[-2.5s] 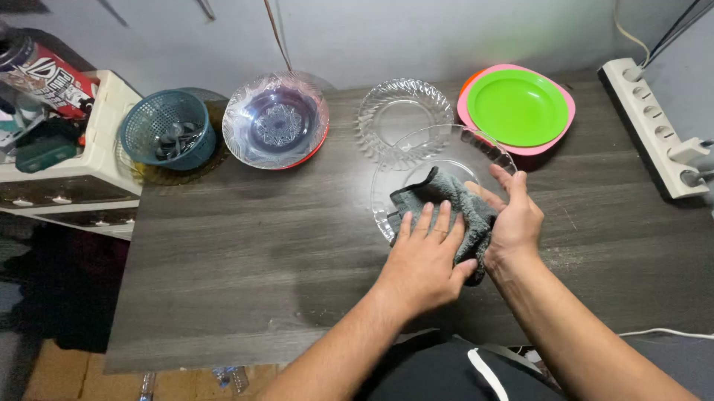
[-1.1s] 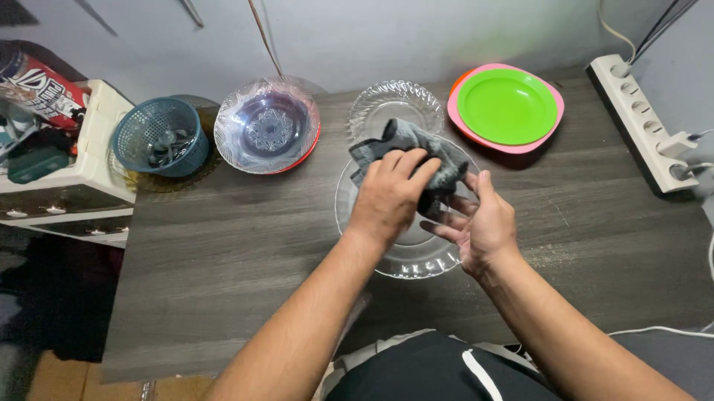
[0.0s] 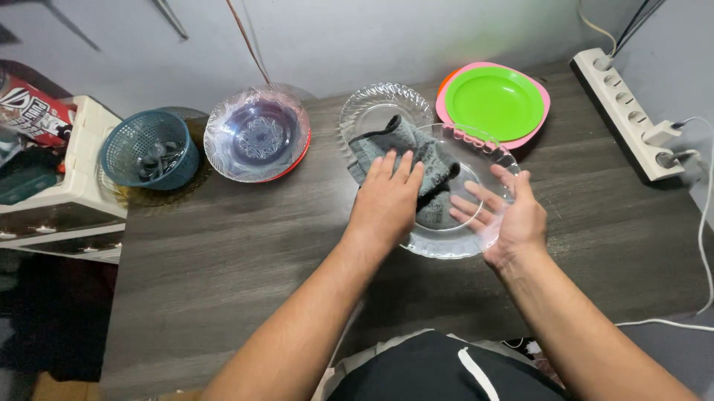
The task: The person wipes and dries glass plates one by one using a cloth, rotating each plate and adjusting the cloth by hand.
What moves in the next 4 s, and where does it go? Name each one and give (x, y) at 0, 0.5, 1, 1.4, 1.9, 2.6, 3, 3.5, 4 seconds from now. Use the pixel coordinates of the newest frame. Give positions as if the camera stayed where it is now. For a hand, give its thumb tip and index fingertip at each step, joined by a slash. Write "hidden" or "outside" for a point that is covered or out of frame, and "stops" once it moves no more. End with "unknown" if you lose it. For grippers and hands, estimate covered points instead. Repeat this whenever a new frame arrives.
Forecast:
gray cloth: (404, 165) (449, 180) (418, 204) (433, 171) (448, 219) (410, 198) (449, 185) (433, 208) (410, 165)
clear glass plate with fluted rim: (446, 190) (430, 192) (459, 188) (415, 207) (452, 193) (451, 192) (418, 201) (455, 183) (429, 200)
left hand: (407, 193)/(418, 160) (455, 230)/(467, 182) (428, 250)/(429, 206) (436, 214)/(444, 165) (453, 265)/(459, 220) (417, 243)/(410, 191) (449, 228)/(457, 179) (429, 250)/(438, 206) (404, 198)/(414, 156)
right hand: (527, 172)/(492, 169) (510, 164)/(475, 162) (535, 167)/(503, 163) (495, 181)/(465, 174) (528, 174)/(494, 167) (523, 163)/(490, 161) (494, 170)/(458, 165) (538, 154)/(504, 151) (504, 164)/(471, 166)

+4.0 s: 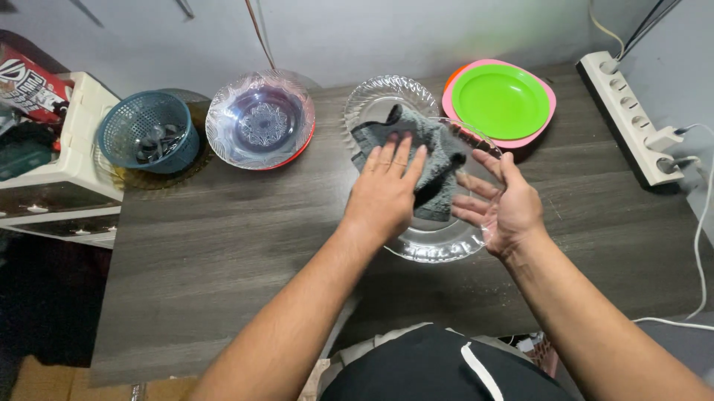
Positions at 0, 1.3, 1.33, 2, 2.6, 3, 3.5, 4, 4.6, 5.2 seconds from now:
gray cloth: (415, 156) (445, 211) (444, 208) (376, 200) (361, 171) (373, 176) (379, 170) (387, 172) (400, 180) (417, 167)
clear glass plate with fluted rim: (433, 192) (434, 172) (430, 172) (421, 145) (404, 117) (398, 107) stops
left hand: (408, 189)/(419, 147) (443, 252)/(448, 207) (447, 248)/(449, 204) (353, 184)/(360, 171) (327, 169)/(350, 153) (341, 170)/(367, 154) (346, 160)/(372, 148) (355, 156)/(381, 148) (375, 168)/(340, 151) (395, 191)/(383, 150)
right hand: (510, 157)/(476, 158) (510, 140)/(479, 142) (506, 141)/(475, 143) (476, 115)/(460, 127) (460, 108)/(447, 118) (448, 111)/(446, 122) (441, 126)/(447, 124) (420, 140)/(439, 132) (412, 174)/(398, 162) (429, 180)/(418, 134)

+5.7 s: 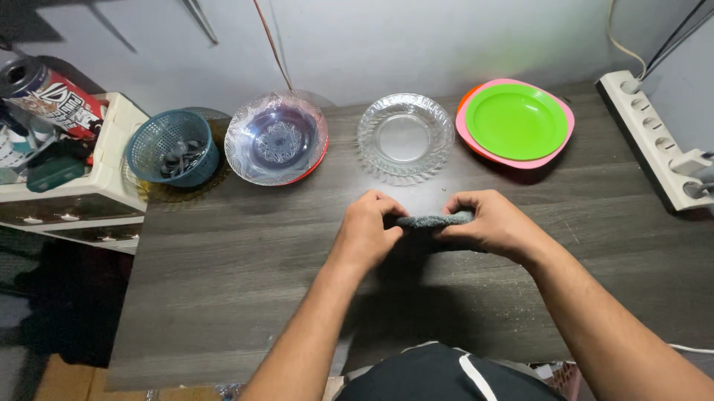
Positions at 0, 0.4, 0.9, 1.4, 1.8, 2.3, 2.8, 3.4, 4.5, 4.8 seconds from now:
gray cloth: (432, 226) (434, 226) (436, 263) (461, 230) (455, 226) (454, 227) (462, 219) (511, 136) (441, 199) (457, 157)
clear glass plate with leaf pattern: (276, 139) (276, 139) (276, 139) (276, 139) (279, 139) (268, 146) (264, 155) (367, 158) (420, 195) (445, 214)
left hand: (402, 229)/(405, 213) (425, 239)/(438, 225) (424, 230)/(427, 221) (264, 178)/(270, 198) (276, 173)/(273, 187) (264, 182)/(259, 181) (253, 185)/(248, 181) (310, 161)/(322, 138) (355, 180)/(380, 161) (381, 169)/(419, 161)
right hand: (438, 236)/(443, 224) (430, 252)/(422, 184) (427, 252)/(428, 257) (466, 217)/(458, 228) (460, 214)/(452, 223) (461, 216)/(454, 227) (471, 206)/(461, 221) (526, 135)/(496, 124) (451, 247)/(435, 198) (429, 198)/(452, 128)

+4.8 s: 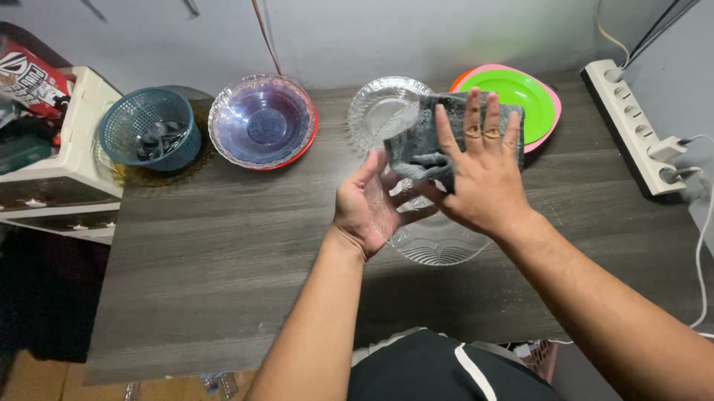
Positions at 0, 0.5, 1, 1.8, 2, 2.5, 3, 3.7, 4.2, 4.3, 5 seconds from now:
gray cloth: (446, 139) (403, 204) (456, 153) (417, 208) (447, 187) (409, 184) (415, 216) (388, 170) (452, 181) (461, 156) (430, 202)
clear glass plate with leaf pattern: (433, 198) (415, 166) (426, 190) (395, 177) (399, 186) (433, 199) (402, 181) (436, 182) (407, 168) (424, 178) (414, 175)
left hand: (370, 151)/(408, 145) (340, 158)/(370, 137) (362, 165)/(387, 151) (329, 165)/(355, 149) (340, 165)/(365, 151) (371, 162)/(410, 164) (343, 155)/(372, 143) (365, 152)/(397, 145) (342, 145)/(367, 129) (362, 147)/(390, 132) (344, 158)/(369, 142)
right hand: (418, 181)/(442, 110) (409, 249)/(378, 204) (478, 185)/(481, 123) (455, 258)/(409, 203) (475, 240)/(447, 173) (409, 238)/(399, 173) (450, 271)/(401, 210) (394, 220)/(377, 166) (477, 216)/(454, 161) (486, 194)/(483, 125) (461, 239)/(433, 207)

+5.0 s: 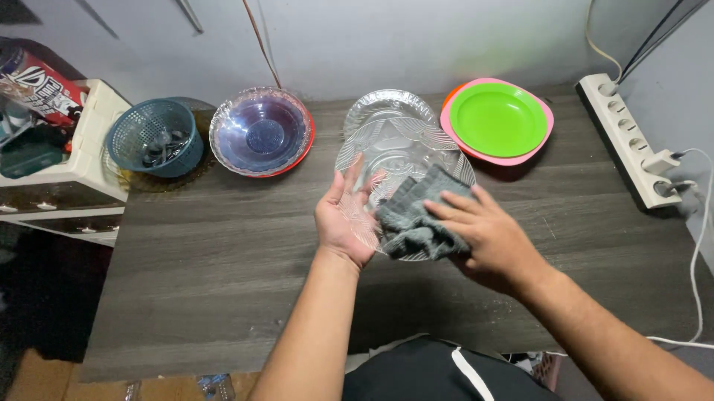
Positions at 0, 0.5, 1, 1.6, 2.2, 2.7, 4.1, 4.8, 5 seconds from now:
gray cloth: (422, 214) (412, 175) (448, 195) (392, 233) (416, 173) (426, 213) (458, 193) (401, 252) (397, 176)
clear glass plate with leaf pattern: (405, 187) (457, 213) (406, 194) (409, 198) (453, 222) (396, 198) (404, 192) (398, 190) (413, 208)
left hand: (338, 168)/(364, 153) (381, 177)/(418, 175) (344, 171)/(369, 158) (343, 174)/(374, 161) (382, 186)/(417, 182) (332, 178)/(359, 163) (344, 171)/(368, 155) (334, 176)/(357, 160) (351, 184)/(380, 170)
right hand: (452, 252)/(424, 219) (404, 222)/(399, 164) (480, 234)/(447, 194) (432, 285)/(376, 233) (394, 229)/(400, 169) (432, 260)/(412, 226) (451, 212)/(496, 171) (403, 228)/(406, 249) (401, 185)/(394, 168)

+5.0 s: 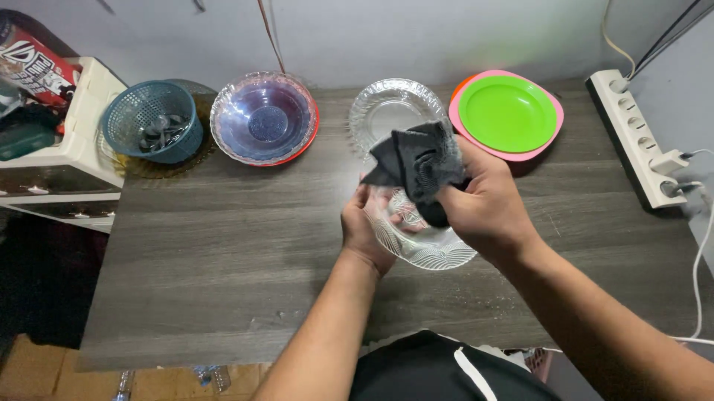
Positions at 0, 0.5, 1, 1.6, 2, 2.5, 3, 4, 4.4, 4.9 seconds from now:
gray cloth: (415, 167) (395, 252) (408, 183) (439, 198) (388, 208) (459, 146) (396, 195) (432, 203) (484, 186) (451, 201)
clear glass plate with leaf pattern: (424, 200) (419, 187) (463, 211) (415, 185) (444, 195) (418, 191) (457, 198) (450, 212) (422, 195) (456, 198)
left hand: (362, 175)/(390, 162) (352, 173)/(376, 159) (388, 179)/(424, 177) (344, 171)/(371, 155) (363, 174)/(402, 161) (346, 170)/(375, 155) (376, 174)/(417, 162) (378, 182)/(410, 170) (359, 173)/(385, 159) (377, 171)/(410, 162)
right hand: (420, 177)/(412, 159) (420, 262)/(401, 253) (418, 185)/(427, 155) (457, 225)/(427, 198) (412, 232)/(383, 180) (475, 169)/(467, 119) (416, 215)/(394, 164) (410, 223)/(392, 177) (456, 210)/(444, 166) (411, 221)/(392, 166)

